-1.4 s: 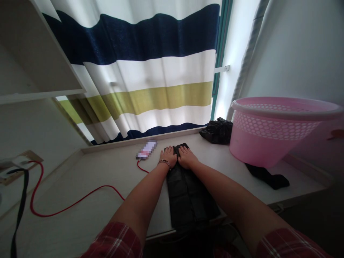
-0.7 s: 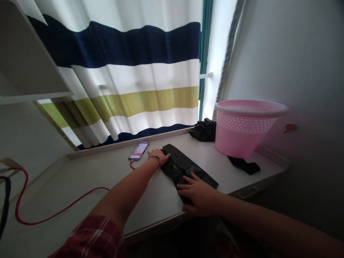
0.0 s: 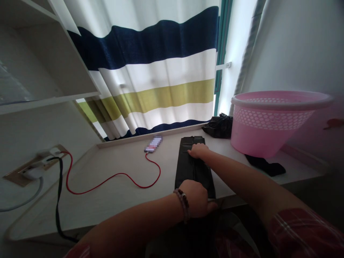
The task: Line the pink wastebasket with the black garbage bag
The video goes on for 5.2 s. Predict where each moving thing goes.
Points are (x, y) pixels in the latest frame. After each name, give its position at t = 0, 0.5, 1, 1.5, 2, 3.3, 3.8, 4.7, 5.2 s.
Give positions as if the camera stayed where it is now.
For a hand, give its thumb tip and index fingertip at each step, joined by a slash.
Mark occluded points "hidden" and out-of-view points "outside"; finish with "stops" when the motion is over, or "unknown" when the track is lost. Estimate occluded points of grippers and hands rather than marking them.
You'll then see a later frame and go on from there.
flat black garbage bag: (192, 168) (190, 165) stops
left hand: (221, 209)/(199, 203) (181, 156)/(179, 149) (180, 155)/(179, 147) (182, 155)/(180, 147) stops

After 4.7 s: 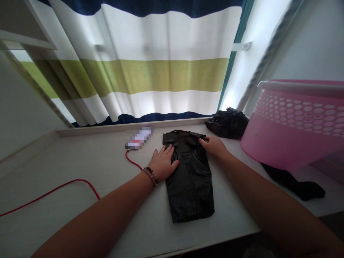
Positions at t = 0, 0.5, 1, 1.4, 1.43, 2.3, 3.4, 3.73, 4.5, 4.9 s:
flat black garbage bag: (188, 172) (188, 174) (186, 170) (190, 172) (190, 173) (196, 179) (197, 178) (200, 183) stops
right hand: (200, 140)/(202, 141) (192, 155)/(192, 157) (208, 160)/(213, 163) (230, 171)/(237, 174) (230, 170)/(235, 171) (203, 168)/(199, 155) (188, 130)/(191, 127) (187, 128)/(190, 127) (203, 158)/(208, 145) (226, 211)/(227, 181)

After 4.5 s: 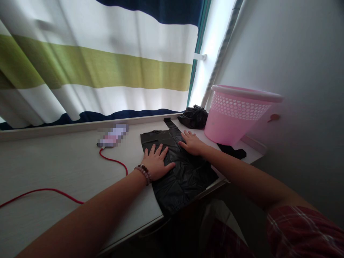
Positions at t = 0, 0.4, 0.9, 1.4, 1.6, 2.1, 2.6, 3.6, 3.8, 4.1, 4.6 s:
right hand: (178, 144)/(182, 134) (196, 175)/(196, 157) (219, 192)/(212, 187) (214, 191)/(214, 190) (199, 204)/(197, 187) unknown

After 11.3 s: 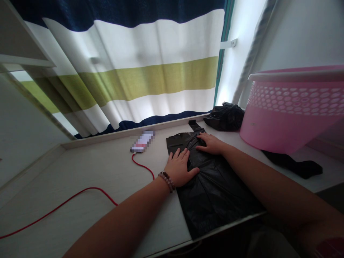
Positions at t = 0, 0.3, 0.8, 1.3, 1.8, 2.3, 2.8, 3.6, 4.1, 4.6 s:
flat black garbage bag: (206, 176) (206, 175) (207, 176) (206, 176) (206, 176) (207, 176) (206, 176) (204, 172) (205, 169) (203, 167)

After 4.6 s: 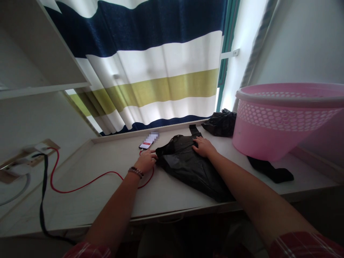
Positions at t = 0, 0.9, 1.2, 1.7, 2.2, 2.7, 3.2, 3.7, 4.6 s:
flat black garbage bag: (191, 165) (189, 165) (187, 172) (191, 178) (190, 179) (192, 183) (190, 181) (191, 184) (192, 195)
left hand: (154, 160)/(158, 161) (183, 186)/(188, 174) (179, 173)/(181, 165) (185, 185)/(184, 167) (170, 152)/(164, 142) (189, 173)/(184, 158) (182, 170)/(175, 156) (180, 174)/(173, 160) (186, 167)/(182, 162)
right hand: (193, 147)/(194, 140) (192, 148)/(194, 140) (191, 148)/(194, 140) (196, 156)/(198, 145) unknown

